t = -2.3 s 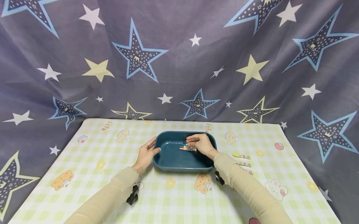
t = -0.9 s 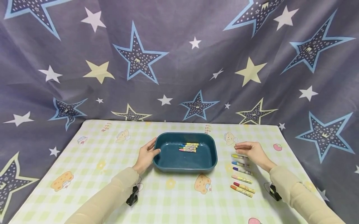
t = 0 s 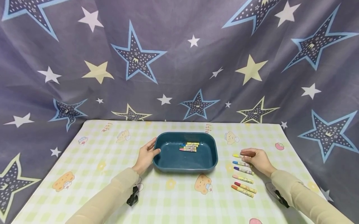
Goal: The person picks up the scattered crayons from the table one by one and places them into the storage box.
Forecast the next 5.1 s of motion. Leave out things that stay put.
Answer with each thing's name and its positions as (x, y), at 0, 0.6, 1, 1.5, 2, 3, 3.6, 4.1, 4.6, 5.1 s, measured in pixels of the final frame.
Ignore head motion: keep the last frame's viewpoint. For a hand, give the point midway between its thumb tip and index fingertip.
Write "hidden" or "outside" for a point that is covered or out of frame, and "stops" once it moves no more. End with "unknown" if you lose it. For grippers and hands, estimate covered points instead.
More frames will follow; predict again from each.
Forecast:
yellow crayon: (242, 157) (241, 155) (239, 147) (222, 138) (202, 141) (187, 148) (188, 153) stops
right hand: (236, 154) (236, 153) (233, 145) (217, 135) (197, 139) (183, 146) (183, 149) (181, 145) (194, 143) (225, 143)

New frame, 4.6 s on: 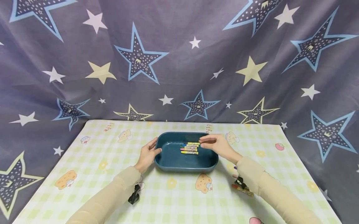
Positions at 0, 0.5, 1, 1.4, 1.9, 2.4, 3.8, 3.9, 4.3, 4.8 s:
light blue crayon: (242, 163) (242, 163) (242, 163) (242, 163) (241, 160) (241, 159) (198, 141) (196, 141) (191, 146) (189, 153)
right hand: (195, 142) (225, 143) (236, 153) (237, 158) (237, 159) (236, 157) (194, 139) (192, 140) (185, 145) (186, 151)

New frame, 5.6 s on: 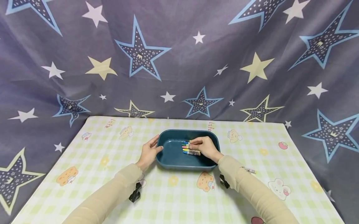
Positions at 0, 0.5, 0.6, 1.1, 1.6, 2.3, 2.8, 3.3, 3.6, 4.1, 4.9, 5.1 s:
dark purple crayon: (250, 170) (250, 170) (250, 170) (250, 170) (250, 170) (245, 169) (245, 168) (245, 162) (239, 150) (214, 145) (191, 152) (191, 154)
right hand: (185, 144) (189, 141) (190, 140) (211, 139) (233, 147) (241, 164) (240, 166) (240, 160) (234, 149) (210, 144) (187, 150) (186, 152)

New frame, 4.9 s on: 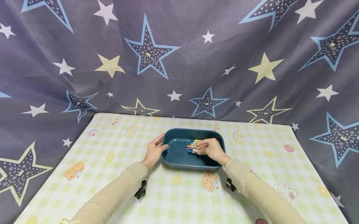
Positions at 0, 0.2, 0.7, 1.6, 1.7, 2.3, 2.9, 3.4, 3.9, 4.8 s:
pale pink crayon: (251, 179) (251, 179) (251, 179) (251, 179) (251, 179) (251, 179) (251, 179) (251, 180) (251, 177) (222, 152)
right hand: (192, 149) (191, 151) (193, 151) (199, 141) (203, 141) (236, 156) (244, 174) (245, 178) (245, 175) (217, 150)

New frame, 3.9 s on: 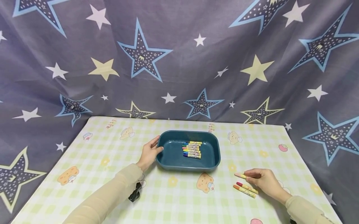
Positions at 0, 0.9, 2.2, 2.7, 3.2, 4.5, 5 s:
pale pink crayon: (245, 177) (216, 152) (193, 157) stops
right hand: (239, 176) (211, 151) (188, 155) (188, 154) (186, 147) (233, 165) (238, 179)

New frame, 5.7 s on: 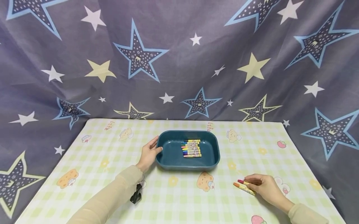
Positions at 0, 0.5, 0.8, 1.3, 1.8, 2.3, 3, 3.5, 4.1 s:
red crayon: (247, 184) (245, 172) (232, 160) (208, 149) (197, 148) (192, 157) stops
right hand: (240, 181) (237, 170) (224, 158) (201, 147) (190, 146) (185, 155) (183, 153) (182, 148) (210, 158)

